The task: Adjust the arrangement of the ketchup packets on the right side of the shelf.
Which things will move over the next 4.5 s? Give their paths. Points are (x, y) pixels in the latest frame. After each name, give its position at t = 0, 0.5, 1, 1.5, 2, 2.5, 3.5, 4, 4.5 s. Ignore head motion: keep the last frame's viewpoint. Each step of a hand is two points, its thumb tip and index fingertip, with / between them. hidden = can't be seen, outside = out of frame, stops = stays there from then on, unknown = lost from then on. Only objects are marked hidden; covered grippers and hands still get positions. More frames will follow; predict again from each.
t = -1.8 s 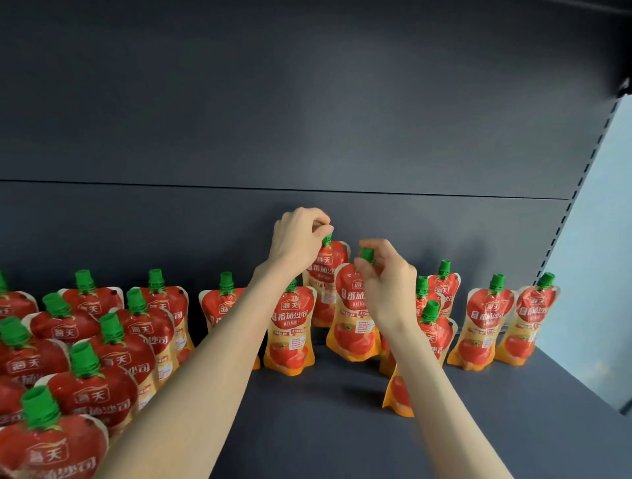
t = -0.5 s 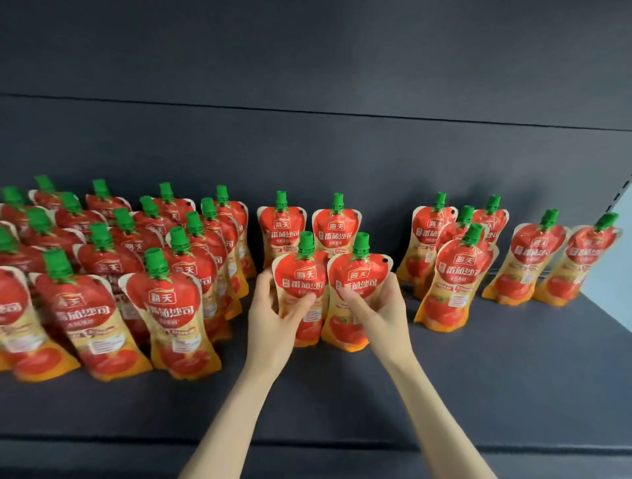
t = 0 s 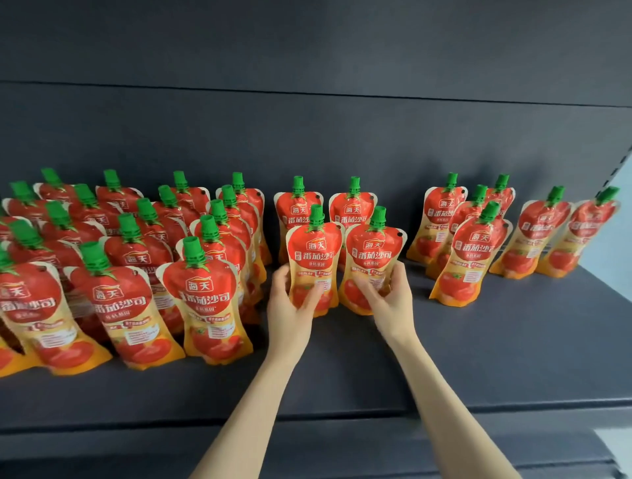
red ketchup pouch with green cap: (313, 265) (301, 252) (298, 242) (296, 241) (295, 238) (296, 239) (296, 227) stops
red ketchup pouch with green cap: (369, 266) (356, 254) (352, 245) (351, 243) (351, 242) (351, 243) (353, 228) stops
red ketchup pouch with green cap: (470, 260) (470, 260) (470, 260) (470, 260) (470, 260) (470, 260) (470, 260) (470, 260) (507, 266)
left hand: (321, 283)/(300, 263) (310, 275)/(283, 252) (307, 269)/(275, 246) (299, 269)/(272, 248) (312, 262)/(274, 246) (309, 263)/(275, 246) (312, 283)/(294, 268) (469, 274)/(451, 261) (492, 250)/(485, 246)
right hand: (357, 276)/(372, 261) (349, 277)/(365, 259) (344, 269)/(360, 254) (343, 271)/(362, 252) (344, 269)/(364, 251) (343, 270)/(363, 251) (383, 283)/(384, 272) (516, 274)/(514, 268) (507, 266)/(508, 259)

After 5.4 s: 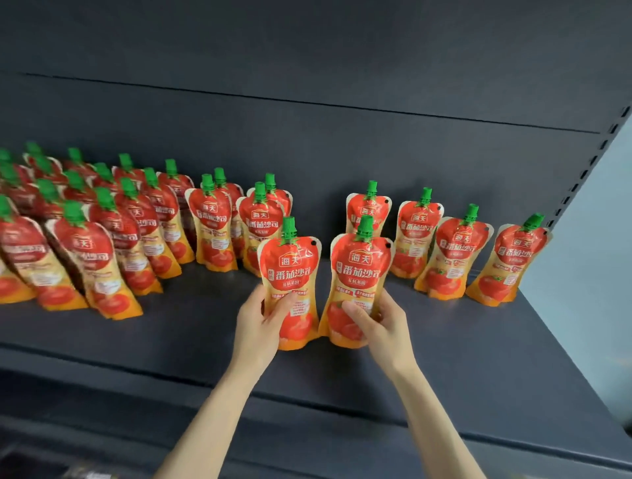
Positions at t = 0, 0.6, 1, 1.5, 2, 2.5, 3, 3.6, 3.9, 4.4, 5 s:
red ketchup pouch with green cap: (355, 288) (240, 265) (246, 262) (251, 253) (252, 251) (250, 252) (250, 251) (251, 250) (250, 249) (246, 248) (252, 235)
red ketchup pouch with green cap: (290, 290) (205, 260) (218, 258) (210, 248) (207, 246) (205, 245) (205, 243) (201, 241) (200, 241) (191, 241) (185, 226)
left hand: (296, 293)/(292, 280) (190, 261)/(183, 251) (204, 277)/(191, 254) (197, 265)/(181, 239) (197, 265)/(179, 239) (199, 266)/(180, 241) (198, 267)/(181, 243) (208, 260)/(180, 240) (209, 263)/(182, 242) (205, 266)/(174, 241) (361, 267)/(360, 265)
right hand: (347, 302)/(348, 289) (229, 276)/(244, 265) (231, 281)/(248, 265) (238, 275)/(259, 259) (238, 276)/(264, 258) (237, 276)/(260, 262) (239, 275)/(262, 261) (242, 273)/(262, 259) (240, 273)/(262, 258) (240, 275)/(267, 259) (415, 267)/(413, 262)

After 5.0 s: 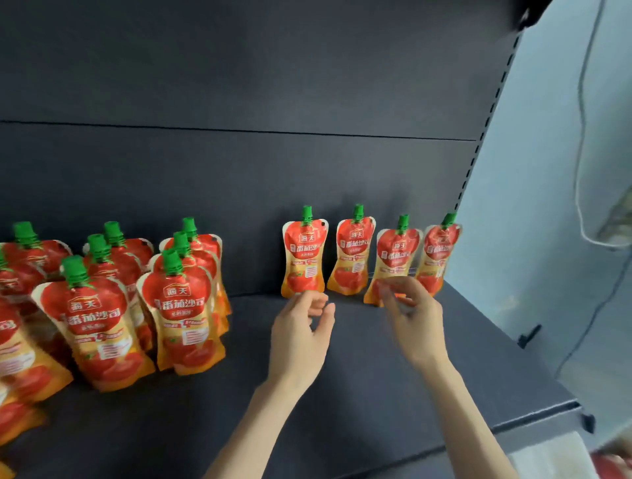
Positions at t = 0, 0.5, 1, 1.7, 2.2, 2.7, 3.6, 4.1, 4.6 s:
red ketchup pouch with green cap: (393, 263) (402, 261) (398, 273) (177, 427) (44, 422) (71, 406) (78, 372) stops
red ketchup pouch with green cap: (436, 257) (442, 256) (437, 266) (265, 392) (161, 385) (168, 379) (167, 359) stops
left hand: (331, 303)/(329, 300) (405, 263)/(379, 249) (398, 269)/(390, 270) (170, 425)/(172, 394) (59, 413)/(37, 443) (101, 433)/(51, 397) (98, 405)/(43, 372) stops
right hand: (381, 287)/(379, 283) (452, 256)/(458, 246) (430, 267)/(433, 263) (260, 381)/(254, 371) (152, 379)/(166, 361) (161, 407)/(187, 371) (167, 390)/(201, 352) (175, 386)/(203, 352) (177, 387)/(206, 352)

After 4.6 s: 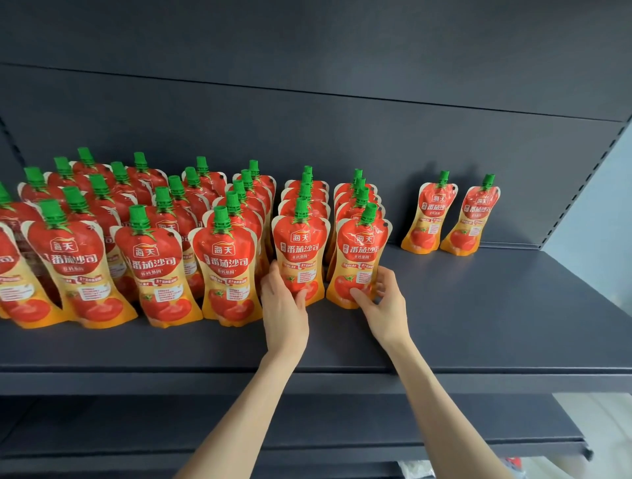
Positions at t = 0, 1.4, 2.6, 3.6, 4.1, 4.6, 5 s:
red ketchup pouch with green cap: (300, 258) (303, 233) stops
red ketchup pouch with green cap: (358, 261) (367, 240) stops
red ketchup pouch with green cap: (431, 217) (431, 217) (470, 253) (298, 298) (295, 288) (299, 281) (298, 280)
red ketchup pouch with green cap: (471, 219) (471, 219) (500, 255) (359, 299) (355, 289) (358, 282) (357, 282)
left hand: (303, 286)/(274, 259) (436, 245)/(431, 236) (480, 261)/(471, 247) (303, 303)/(294, 289) (297, 328)/(271, 300) (296, 319)/(270, 292) (296, 321)/(272, 295)
right hand: (352, 286)/(368, 268) (476, 252)/(473, 247) (494, 254)/(489, 254) (356, 298)/(361, 288) (347, 319)/(362, 300) (348, 318)/(368, 294) (352, 314)/(365, 296)

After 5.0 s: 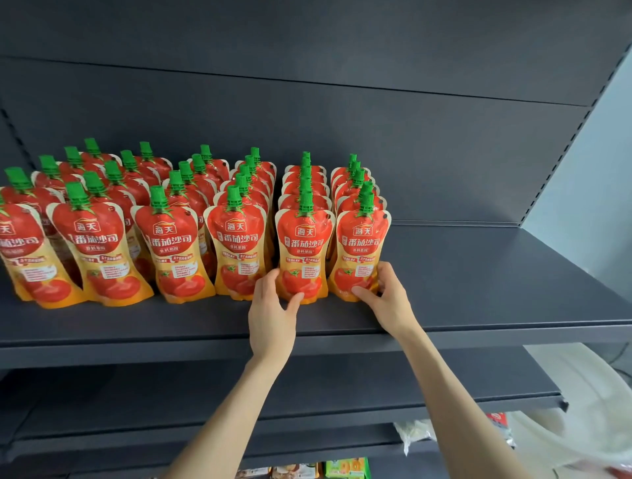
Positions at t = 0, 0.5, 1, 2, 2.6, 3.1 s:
left hand: (304, 291)/(280, 269) (302, 291)/(279, 271) (303, 291)/(280, 272) (170, 226)/(154, 206) (166, 198)/(160, 171) (167, 200)/(164, 176)
right hand: (354, 283)/(364, 267) (356, 284)/(366, 268) (356, 284)/(366, 266) (263, 240)/(266, 228) (220, 200)/(235, 181) (223, 199)/(235, 180)

